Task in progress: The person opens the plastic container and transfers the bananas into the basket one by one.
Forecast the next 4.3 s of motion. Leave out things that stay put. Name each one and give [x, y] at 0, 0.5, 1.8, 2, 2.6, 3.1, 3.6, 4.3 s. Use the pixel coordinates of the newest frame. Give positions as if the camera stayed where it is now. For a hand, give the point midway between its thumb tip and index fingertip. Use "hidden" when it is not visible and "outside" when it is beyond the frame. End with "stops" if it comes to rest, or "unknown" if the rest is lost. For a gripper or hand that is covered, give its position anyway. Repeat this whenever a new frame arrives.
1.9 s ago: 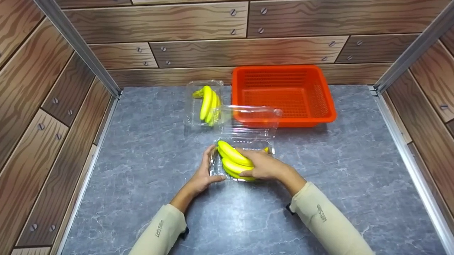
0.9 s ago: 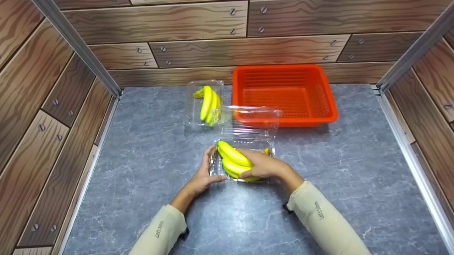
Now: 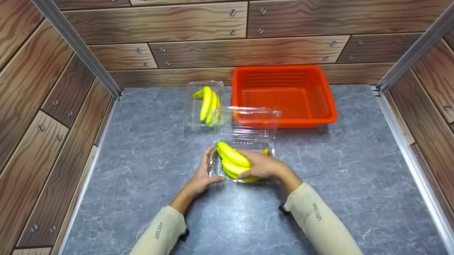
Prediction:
bunch of yellow bananas: [238, 163] [238, 163] [238, 163] [238, 163] [239, 161] [246, 152] [261, 140] [297, 111]
right hand: [241, 167] [241, 166] [241, 167] [242, 167] [245, 165] [251, 158] [268, 148] [303, 120]

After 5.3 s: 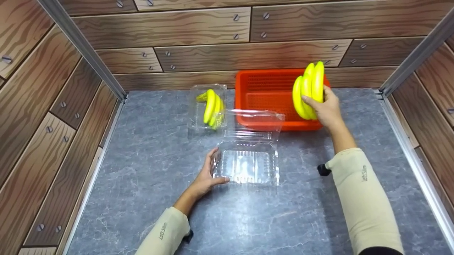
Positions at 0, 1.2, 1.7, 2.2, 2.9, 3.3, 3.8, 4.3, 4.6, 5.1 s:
bunch of yellow bananas: [309, 91] [291, 107] [290, 107] [289, 107] [289, 108] [289, 107] [289, 107] [289, 107] [290, 107] [293, 109]
right hand: [313, 95] [297, 110] [295, 112] [294, 112] [295, 111] [294, 111] [295, 110] [295, 110] [295, 109] [292, 106]

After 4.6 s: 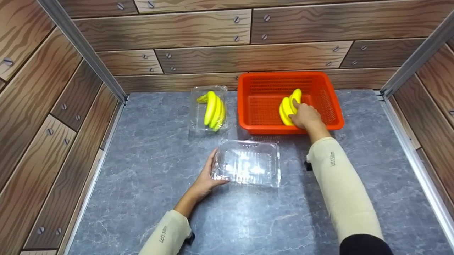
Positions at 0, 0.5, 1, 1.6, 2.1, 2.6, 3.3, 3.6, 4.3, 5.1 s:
clear plastic clamshell container: [247, 163] [247, 163] [247, 162] [247, 163] [247, 161] [248, 161] [249, 161] [249, 161] [244, 161] [212, 160]
left hand: [230, 167] [230, 166] [229, 164] [227, 162] [229, 162] [230, 166] [233, 157] [233, 158] [227, 160] [196, 160]
right hand: [295, 111] [293, 108] [289, 146] [281, 159] [281, 151] [282, 140] [287, 144] [286, 155] [277, 158] [246, 157]

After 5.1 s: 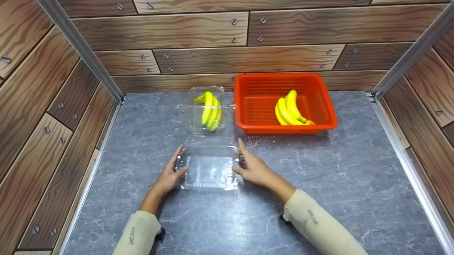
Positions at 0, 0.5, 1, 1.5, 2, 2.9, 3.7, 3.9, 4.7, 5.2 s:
clear plastic clamshell container: [209, 159] [188, 160] [173, 160] [162, 158] [157, 156] [158, 144] [162, 138] [163, 135] [163, 130] [163, 127]
left hand: [193, 159] [171, 160] [154, 162] [143, 163] [135, 162] [145, 162] [147, 156] [148, 154] unknown
right hand: [243, 155] [221, 156] [204, 156] [194, 154] [190, 164] [192, 154] stops

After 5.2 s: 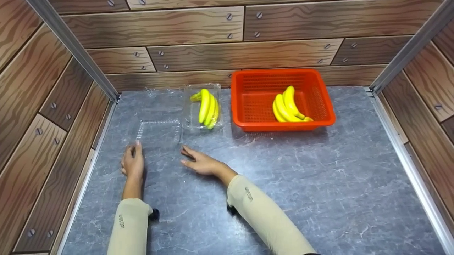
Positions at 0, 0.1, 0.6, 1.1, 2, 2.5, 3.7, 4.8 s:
clear plastic clamshell container: [203, 108] [203, 108] [203, 108] [203, 108] [203, 108] [201, 107] [200, 131] [201, 144]
bunch of yellow bananas: [208, 108] [208, 108] [208, 108] [208, 108] [208, 108] [208, 108] [206, 133] [202, 149]
left hand: [145, 147] [144, 147] [146, 148] [168, 152] [197, 131] [198, 131] [190, 143] [181, 145]
right hand: [190, 155] [191, 155] [191, 155] [204, 150] [228, 129] [227, 126] [220, 162] [232, 132]

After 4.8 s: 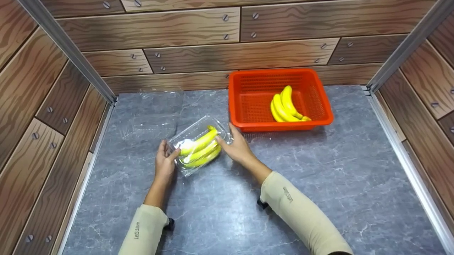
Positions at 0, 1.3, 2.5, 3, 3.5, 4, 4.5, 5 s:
clear plastic clamshell container: [199, 145] [218, 157] [260, 155] stops
bunch of yellow bananas: [201, 150] [217, 163] [259, 162] stops
left hand: [179, 147] [197, 150] [238, 144] [242, 148] [237, 151] [238, 152] [244, 164] [244, 164]
right hand: [231, 133] [245, 148] [291, 150] stops

